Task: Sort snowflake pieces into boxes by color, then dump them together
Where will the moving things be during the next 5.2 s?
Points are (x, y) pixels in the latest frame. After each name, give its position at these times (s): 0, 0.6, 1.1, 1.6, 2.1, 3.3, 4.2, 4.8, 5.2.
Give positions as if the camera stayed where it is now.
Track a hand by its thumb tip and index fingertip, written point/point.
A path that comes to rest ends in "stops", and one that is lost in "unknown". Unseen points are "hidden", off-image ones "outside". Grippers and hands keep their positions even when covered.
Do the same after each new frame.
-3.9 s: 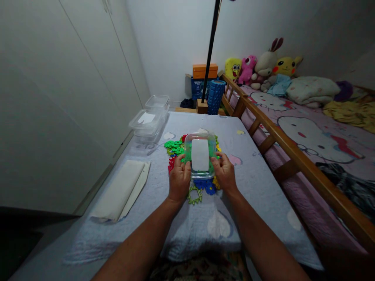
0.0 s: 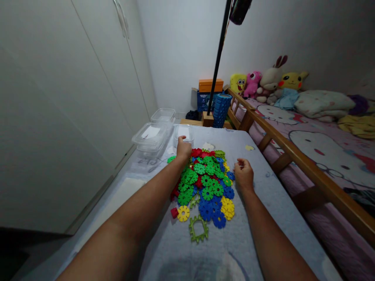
pile of colorful snowflake pieces: (202, 186) (202, 186) (202, 186) (209, 191) (207, 202) (206, 190) (204, 186) (207, 193) (212, 195)
right hand: (236, 163)/(236, 160) (235, 164)/(234, 160) (230, 162)/(230, 160) (213, 172)/(217, 159) (204, 177)/(203, 163) (210, 179)/(213, 164) (205, 155)/(210, 148) (201, 169)/(202, 163) (218, 176)/(214, 161)

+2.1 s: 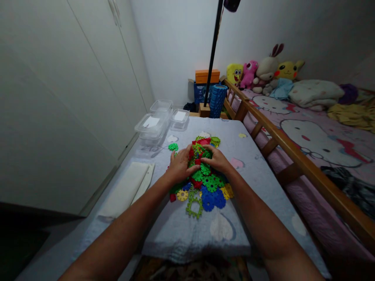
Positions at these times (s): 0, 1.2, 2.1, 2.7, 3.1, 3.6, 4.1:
pile of colorful snowflake pieces: (202, 173) (202, 165) (201, 165) (203, 167) (206, 168) (206, 171) (203, 169)
left hand: (198, 166)/(193, 145) (201, 169)/(194, 145) (193, 192)/(185, 162) (200, 176)/(190, 148) (200, 156)/(194, 139) (185, 149)/(182, 144) (195, 168)/(182, 149)
right hand: (201, 160)/(200, 148) (206, 160)/(208, 149) (201, 142)/(206, 136) (198, 152)/(199, 149) (213, 158)/(210, 146) (231, 168)/(234, 155) (213, 166)/(218, 153)

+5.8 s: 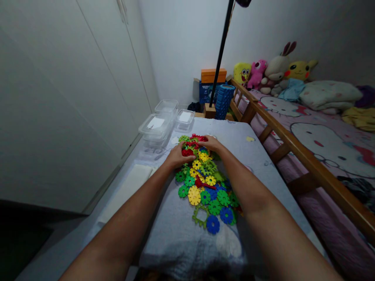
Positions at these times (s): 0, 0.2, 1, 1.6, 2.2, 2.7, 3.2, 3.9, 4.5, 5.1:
pile of colorful snowflake pieces: (204, 177) (205, 177) (209, 178) (206, 178) (209, 177) (208, 178) (208, 179) (207, 177) (206, 169) (205, 170)
right hand: (197, 143)/(200, 141) (200, 146)/(202, 142) (225, 185)/(225, 161) (204, 175)/(208, 150) (219, 149)/(222, 143) (213, 146)/(211, 144) (216, 157)/(216, 149) (233, 225)/(231, 181) (218, 182)/(214, 162) (209, 147)/(212, 144)

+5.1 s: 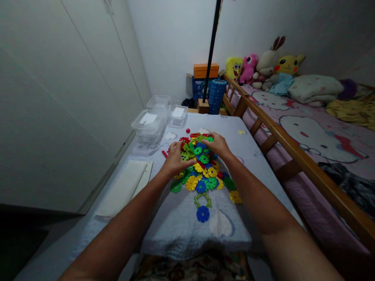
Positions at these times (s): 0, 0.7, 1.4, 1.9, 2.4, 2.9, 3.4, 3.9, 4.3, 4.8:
pile of colorful snowflake pieces: (199, 162) (197, 160) (197, 161) (196, 163) (196, 163) (197, 164) (199, 161) (199, 154) (196, 154) (199, 152)
left hand: (195, 161)/(184, 141) (191, 184)/(184, 150) (203, 159)/(187, 135) (192, 147)/(184, 130) (189, 152)/(181, 140) (191, 163)/(184, 143) (193, 211)/(188, 166) (201, 172)/(190, 148) (207, 220)/(202, 172) (200, 176)/(191, 153)
right hand: (202, 141)/(205, 138) (202, 179)/(206, 154) (199, 154)/(200, 144) (205, 140)/(204, 137) (206, 138)/(207, 135) (206, 158)/(201, 151) (220, 196)/(223, 164) (214, 160)/(214, 145) (206, 177)/(209, 155) (218, 190)/(224, 167)

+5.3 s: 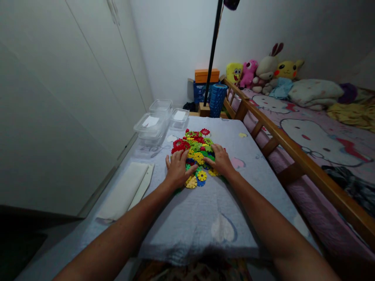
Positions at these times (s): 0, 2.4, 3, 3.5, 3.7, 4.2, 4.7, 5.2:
pile of colorful snowflake pieces: (196, 155) (194, 167) (197, 167) (196, 168) (195, 168) (196, 168) (197, 166) (198, 166)
left hand: (195, 164)/(189, 151) (192, 170)/(184, 148) (193, 136)/(188, 132) (198, 138)/(195, 139) (200, 142)/(198, 144) (203, 164)/(207, 160) (188, 186)/(179, 159) (189, 173)/(182, 154)
right hand: (204, 157)/(208, 146) (194, 142)/(198, 147) (222, 146)/(221, 143) (209, 151)/(208, 147) (209, 150)/(208, 146) (209, 155)/(204, 151) (223, 161)/(223, 154) (234, 158)/(231, 154)

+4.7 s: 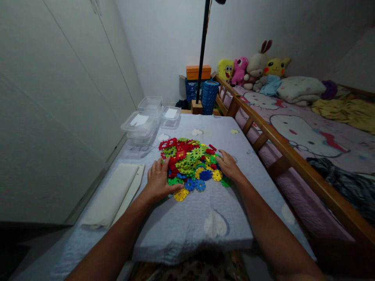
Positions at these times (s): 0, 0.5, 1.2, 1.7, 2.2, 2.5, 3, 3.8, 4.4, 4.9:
blue snowflake piece: hidden (227, 169) (228, 162) (233, 150) stops
blue snowflake piece: hidden hidden hidden hidden hidden hidden hidden (227, 158) (234, 153) (234, 153)
left hand: (181, 184)/(171, 158) (181, 172)/(173, 153) (177, 167)/(173, 158) stops
right hand: (216, 158)/(215, 151) (226, 154)/(222, 150) (225, 165)/(228, 163) (235, 149)/(233, 147) (218, 149)/(215, 146) (204, 150)/(203, 145) (221, 159)/(220, 160) (229, 155)/(229, 156) (239, 154)/(237, 153) (215, 169)/(218, 164)

